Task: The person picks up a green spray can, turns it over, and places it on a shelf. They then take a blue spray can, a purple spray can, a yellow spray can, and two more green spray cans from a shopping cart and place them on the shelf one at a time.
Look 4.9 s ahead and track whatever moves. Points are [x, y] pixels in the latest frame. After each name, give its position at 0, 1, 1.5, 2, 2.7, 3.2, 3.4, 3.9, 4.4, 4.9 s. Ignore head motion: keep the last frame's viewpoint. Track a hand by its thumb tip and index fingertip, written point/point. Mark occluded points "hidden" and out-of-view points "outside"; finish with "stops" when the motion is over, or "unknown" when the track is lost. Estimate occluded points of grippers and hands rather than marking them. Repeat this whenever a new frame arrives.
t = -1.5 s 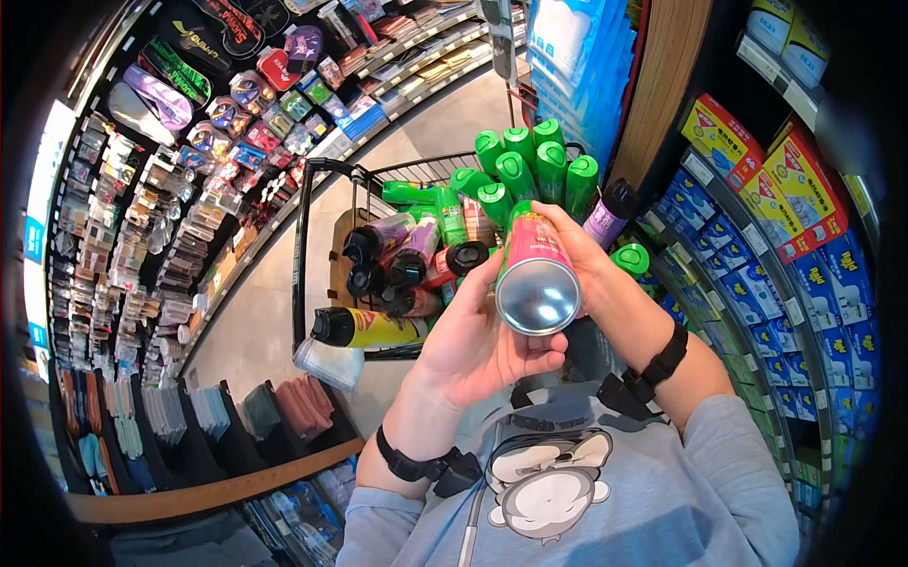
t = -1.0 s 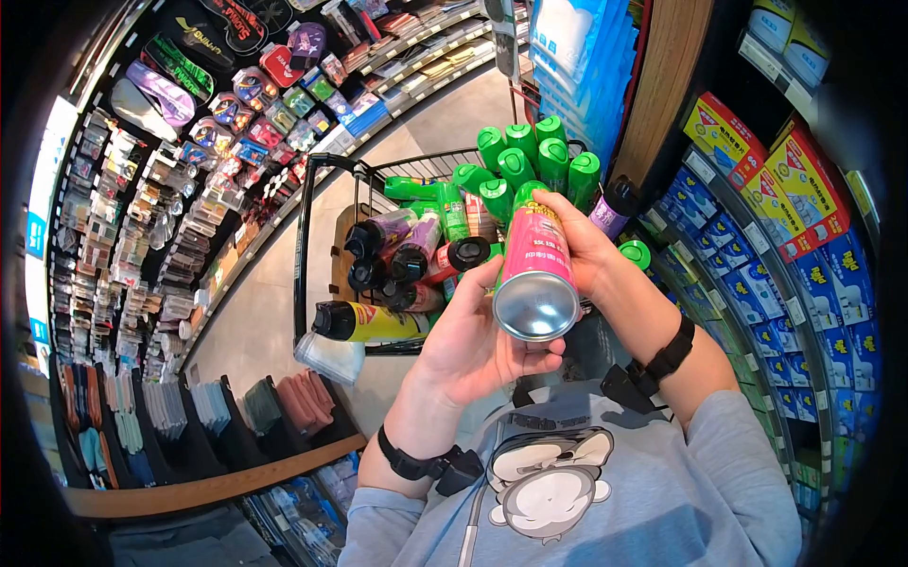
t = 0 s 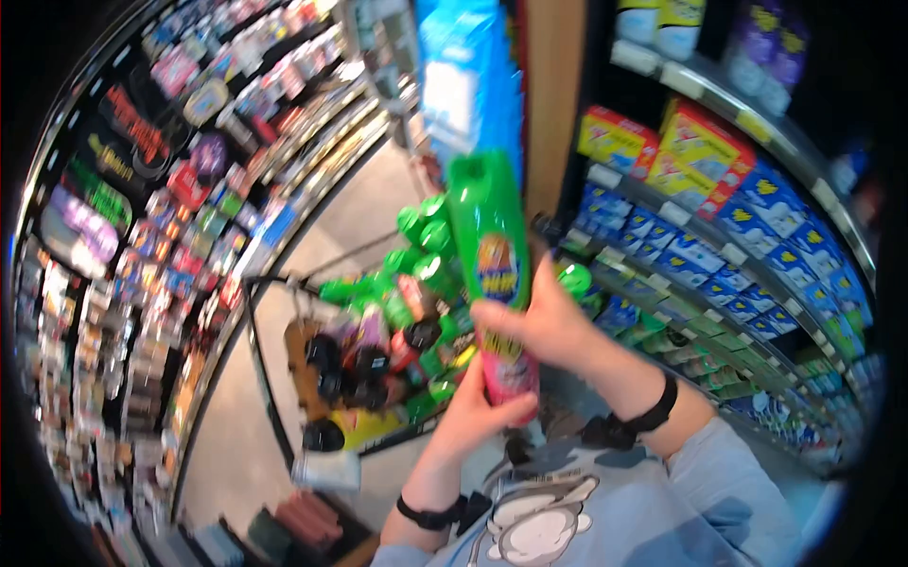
green and pink spray can: [497, 283] [850, 385] hidden hidden hidden hidden hidden hidden hidden hidden
left hand: [534, 397]/[509, 345] [802, 426]/[808, 391] unknown
right hand: [473, 310]/[497, 233] [830, 425]/[848, 389] unknown

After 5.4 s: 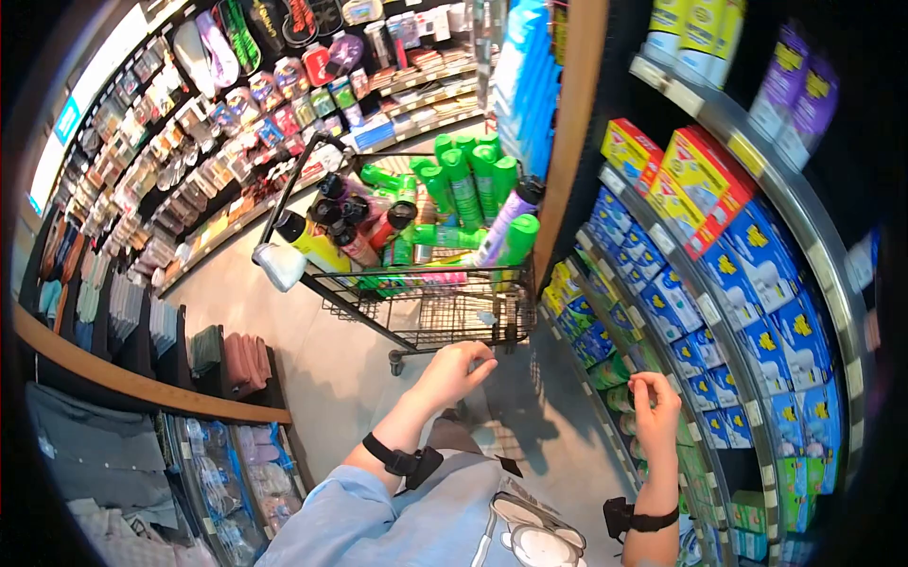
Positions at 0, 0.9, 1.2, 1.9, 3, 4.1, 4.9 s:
green and pink spray can: [430, 275] [411, 273] [404, 272] [408, 250] [397, 166] [569, 319] [755, 547]
left hand: [494, 366]/[490, 361] [363, 268]/[365, 266] [354, 274]/[354, 271] [381, 259]/[374, 249] [385, 144]/[415, 154] [576, 253]/[596, 286] outside/[769, 538]
right hand: [640, 382]/[634, 381] [433, 275]/[434, 259] [428, 277]/[422, 264] [422, 255]/[429, 243] [414, 167]/[394, 189] [582, 344]/[580, 313] outside/[728, 537]

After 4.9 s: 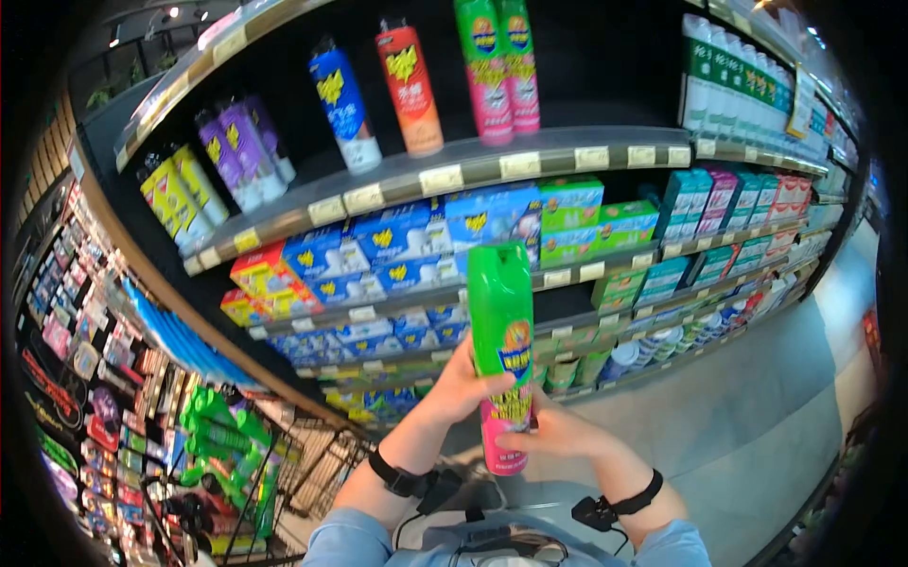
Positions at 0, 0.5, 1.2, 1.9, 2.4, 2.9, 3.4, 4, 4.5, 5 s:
green and pink spray can: [504, 357] [558, 168] [561, 33] [521, 54] [519, 52] [516, 53] [515, 53] [515, 52] [513, 83] [513, 83]
left hand: [509, 376]/[516, 330] [539, 217]/[519, 157] [501, 115]/[462, 72] [504, 115]/[464, 85] [501, 116]/[466, 85] [505, 114]/[465, 84] [496, 118]/[466, 84] [502, 116]/[458, 79] [460, 272]/[438, 250] outside/[337, 565]
right hand: [499, 441]/[497, 381] [526, 263]/[544, 211] [529, 84]/[544, 63] [516, 104]/[538, 74] [525, 111]/[533, 76] [525, 110]/[535, 75] [525, 113]/[541, 81] [529, 111]/[542, 72] [548, 105]/[557, 74] [301, 530]/[280, 534]

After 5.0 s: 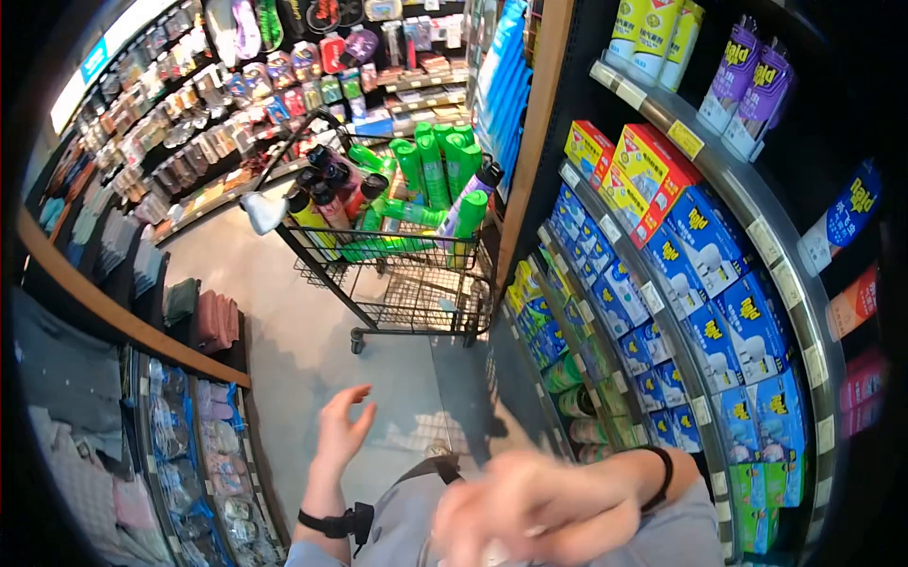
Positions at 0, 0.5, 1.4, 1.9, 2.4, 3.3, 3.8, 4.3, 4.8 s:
purple Raid spray can with black cap: [467, 200] [467, 200] [457, 187] [421, 143] [414, 129] [460, 106] [597, 64] [703, 13] [722, 36]
left hand: [372, 406]/[366, 388] [315, 364]/[310, 350] [364, 210]/[364, 196] [374, 180]/[378, 166] [385, 155]/[403, 136] [420, 155]/[444, 139] [556, 128]/[573, 96] [687, 92]/[693, 59] [707, 107]/[711, 77]
right hand: [528, 563]/[504, 549] [288, 346]/[238, 313] [472, 177]/[489, 162] [431, 146]/[441, 124] [410, 77]/[444, 71] [423, 98]/[479, 91] [533, 81]/[580, 77] [675, 62]/[719, 51] [700, 82]/[741, 68]

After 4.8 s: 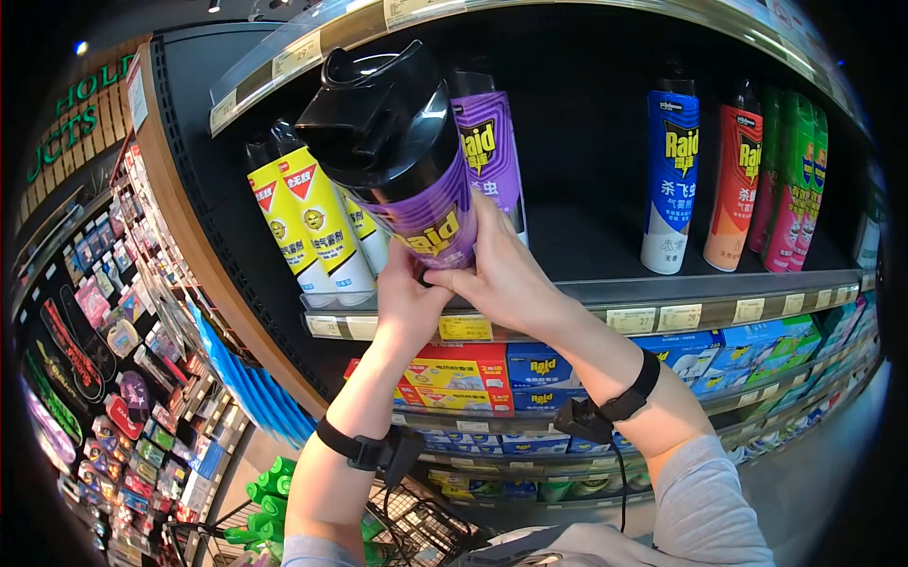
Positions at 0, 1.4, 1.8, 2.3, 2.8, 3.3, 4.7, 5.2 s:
purple Raid spray can with black cap: [409, 177] [546, 170] [547, 168] [547, 168] [549, 168] [551, 170] [576, 182] [595, 183]
left hand: [455, 277]/[426, 229] [458, 246]/[412, 212] [449, 254]/[419, 215] stops
right hand: [432, 277]/[459, 187] [540, 231]/[573, 173] [546, 233]/[567, 191] [545, 216]/[567, 193] [547, 229]/[572, 195] [546, 225]/[574, 204] [570, 236]/[594, 205] [587, 234]/[616, 202]

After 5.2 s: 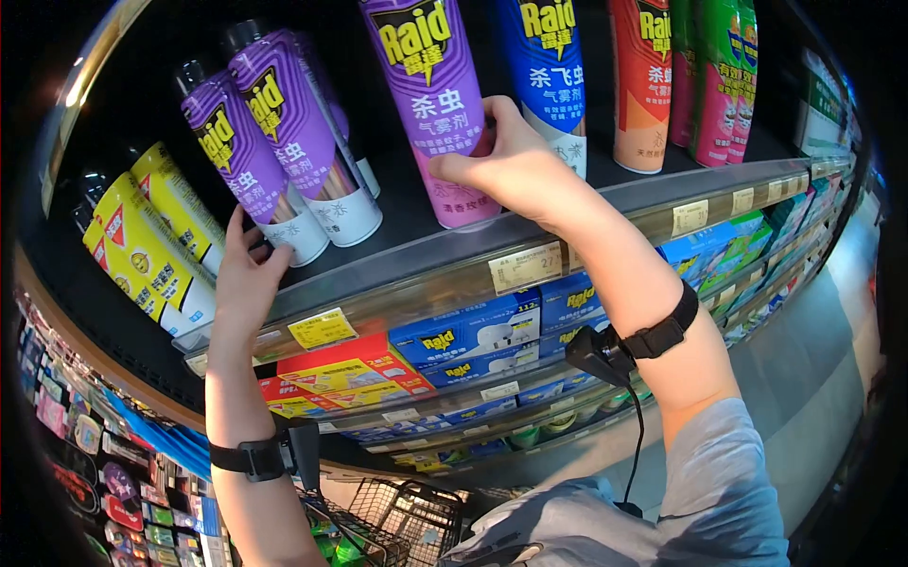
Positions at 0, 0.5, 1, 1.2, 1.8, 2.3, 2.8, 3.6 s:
left hand: [285, 246]/[244, 206] [425, 196]/[374, 134] [487, 158]/[435, 132] [485, 166]/[433, 138] [454, 148]/[440, 146] [423, 118]/[439, 146] [445, 134]/[425, 151] [450, 147]/[423, 141]
right hand: [434, 167]/[475, 116] [452, 113]/[472, 97] [556, 123]/[546, 116] [572, 116]/[554, 115] [531, 130]/[524, 116] [474, 170]/[483, 126] [472, 170]/[466, 128] [467, 157]/[462, 113]

